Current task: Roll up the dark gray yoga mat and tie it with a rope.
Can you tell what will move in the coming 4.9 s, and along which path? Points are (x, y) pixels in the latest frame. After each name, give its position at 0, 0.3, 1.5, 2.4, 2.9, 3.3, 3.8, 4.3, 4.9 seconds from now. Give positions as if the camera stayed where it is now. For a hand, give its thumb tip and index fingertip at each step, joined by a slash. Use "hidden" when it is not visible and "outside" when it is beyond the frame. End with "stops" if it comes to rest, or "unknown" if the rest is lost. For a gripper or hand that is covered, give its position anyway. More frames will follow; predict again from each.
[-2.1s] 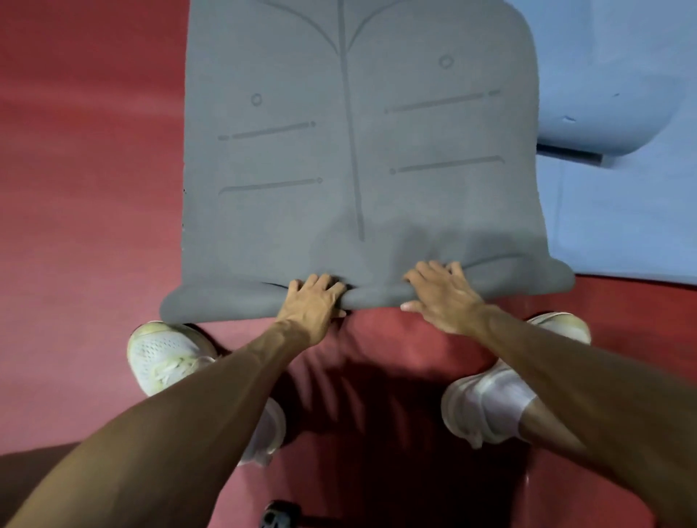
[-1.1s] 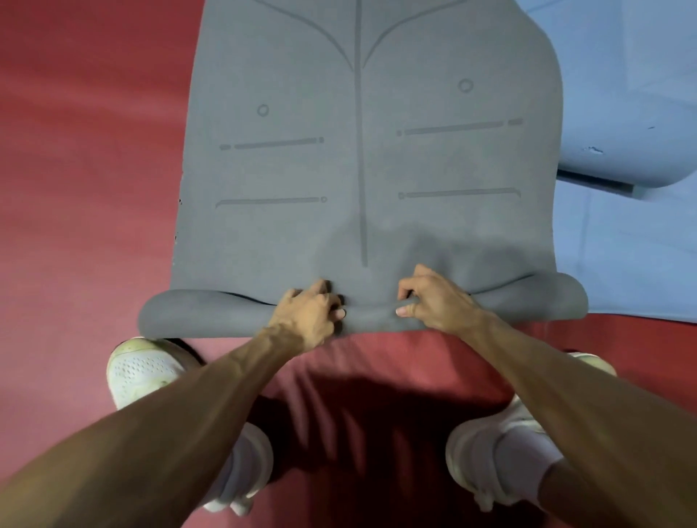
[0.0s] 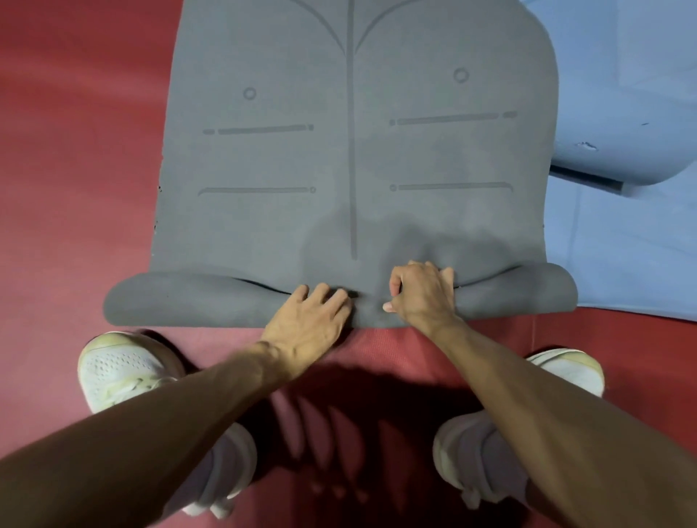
dark gray yoga mat: (353, 183) (353, 185) (354, 158) (354, 143) (353, 130) (351, 118) (353, 101) (354, 83) (328, 143)
left hand: (332, 317)/(338, 307) (334, 303)/(343, 290) (333, 293)/(334, 251) (322, 241)/(323, 221) (316, 235)/(313, 216) (313, 201)/(327, 192) (312, 172)/(332, 171) (315, 174)/(313, 172) (283, 263)/(283, 249)
right hand: (381, 302)/(394, 291) (381, 301)/(393, 290) (378, 258)/(376, 247) (373, 268)/(378, 233) (364, 221)/(361, 195) (364, 204)/(364, 189) (352, 223)/(381, 178) (360, 211)/(383, 171) (327, 292)/(350, 254)

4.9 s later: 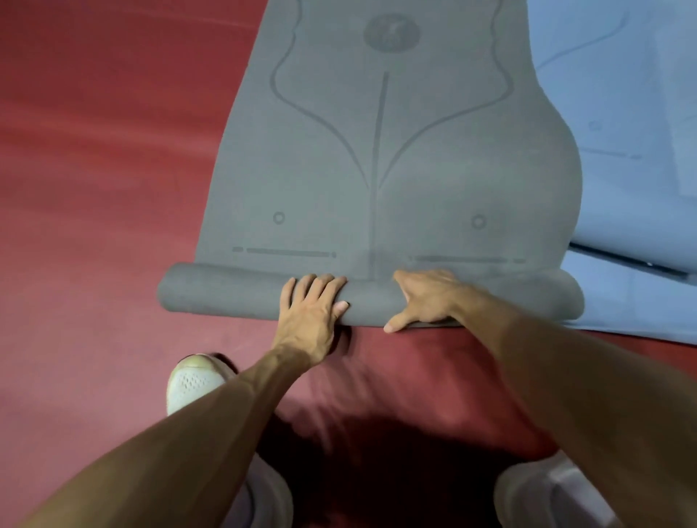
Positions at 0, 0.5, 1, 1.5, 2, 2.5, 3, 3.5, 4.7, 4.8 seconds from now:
dark gray yoga mat: (383, 191) (382, 186) (384, 170) (387, 144) (372, 158) (360, 200) (362, 190) (365, 172) (377, 201) (378, 197)
left hand: (341, 300)/(338, 286) (347, 255)/(346, 248) (349, 215)/(343, 220) (340, 208)/(333, 228) (354, 283)/(341, 248) (347, 320)/(341, 287) (350, 262)/(337, 238) (331, 227)/(316, 222) (362, 318)/(351, 282) (362, 296)/(355, 265)
right hand: (382, 328)/(401, 291) (394, 315)/(397, 261) (384, 309)/(400, 235) (388, 269)/(393, 221) (372, 316)/(375, 280) (359, 350)/(364, 297) (376, 360)/(389, 277) (394, 308)/(385, 257) (404, 350)/(403, 284) (404, 341)/(411, 274)

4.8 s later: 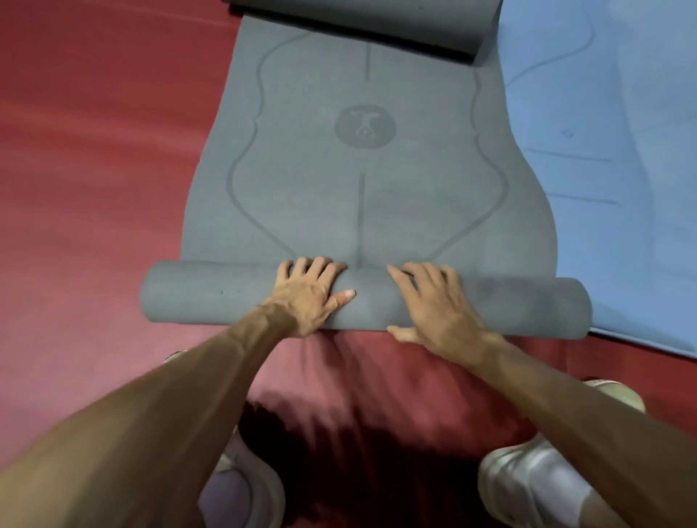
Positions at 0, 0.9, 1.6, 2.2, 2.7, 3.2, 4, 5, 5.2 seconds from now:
dark gray yoga mat: (366, 196) (365, 148) (353, 194) (354, 179) (356, 158) (363, 141) (400, 169) (400, 147) (396, 158)
left hand: (351, 289)/(344, 261) (333, 208)/(321, 219) (323, 304)/(322, 279) (334, 252)/(332, 241) (329, 184)/(318, 202) (344, 214)/(334, 211) (394, 269)/(369, 243) (372, 203)/(362, 217) (367, 237)/(350, 229)
right hand: (392, 334)/(398, 269) (389, 279)/(389, 220) (370, 340)/(371, 279) (371, 310)/(386, 261) (374, 290)/(377, 224) (400, 271)/(391, 219) (458, 298)/(432, 239) (422, 277)/(427, 217) (412, 286)/(419, 237)

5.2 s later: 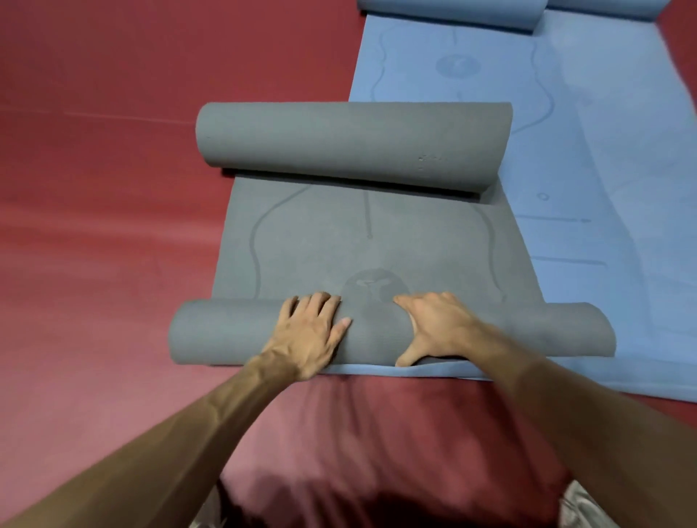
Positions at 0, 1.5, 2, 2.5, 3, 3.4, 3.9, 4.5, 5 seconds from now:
dark gray yoga mat: (370, 240) (371, 223) (372, 211) (369, 214) (376, 273) (381, 268) (379, 260) (379, 251) (386, 279)
left hand: (346, 320)/(333, 308) (343, 232)/(341, 234) (344, 227)/(337, 239) (352, 285)/(336, 238) (358, 340)/(344, 291) (363, 332)/(351, 290) (365, 281)/(350, 269) (351, 239)/(334, 245) (358, 316)/(344, 285)
right hand: (396, 366)/(402, 312) (382, 322)/(392, 251) (382, 291)/(380, 239) (388, 299)/(387, 251) (403, 358)/(391, 300) (397, 356)/(394, 296) (396, 337)/(406, 286) (406, 329)/(402, 261) (404, 358)/(401, 284)

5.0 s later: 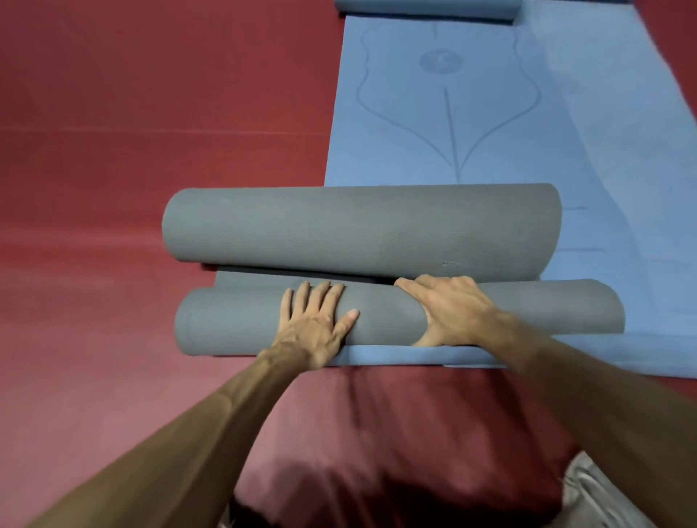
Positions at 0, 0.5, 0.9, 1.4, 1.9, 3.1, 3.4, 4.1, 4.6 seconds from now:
dark gray yoga mat: (379, 272) (378, 265) (378, 270) (374, 252) (372, 225) (379, 247) (387, 278) (385, 250) (382, 223)
left hand: (353, 310)/(338, 281) (366, 311)/(343, 269) (365, 321)/(343, 276) (365, 306)/(343, 269) (358, 247)/(347, 226) (345, 261)/(334, 245) (357, 305)/(343, 275) (356, 264)/(343, 251) (354, 240)/(338, 218)
right hand: (402, 348)/(394, 276) (400, 274)/(403, 261) (410, 274)/(409, 285) (406, 263)/(417, 227) (410, 227)/(417, 203) (419, 309)/(392, 255) (437, 345)/(401, 286) (410, 246)/(416, 221) (408, 222)/(411, 214)

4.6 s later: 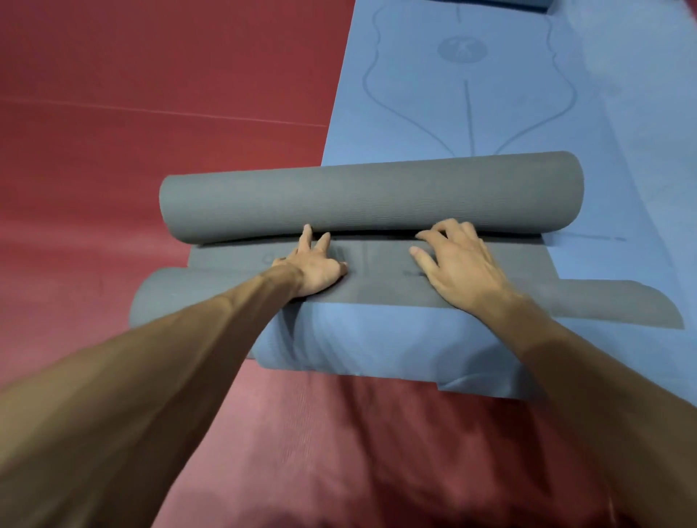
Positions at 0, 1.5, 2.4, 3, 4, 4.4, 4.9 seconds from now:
dark gray yoga mat: (381, 245) (392, 338) (384, 273) (378, 274) (375, 301) (372, 268) (379, 267)
left hand: (345, 264)/(328, 233) (354, 390)/(336, 325) (355, 268)/(337, 234) (338, 250)/(335, 225) (332, 310)/(330, 278) (339, 261)/(337, 242) (334, 220)/(332, 199)
right hand: (413, 248)/(417, 236) (390, 436)/(386, 333) (395, 277)/(398, 262) (389, 359)/(398, 264) (378, 334)/(401, 303) (378, 284)/(388, 264) (385, 359)/(405, 258)

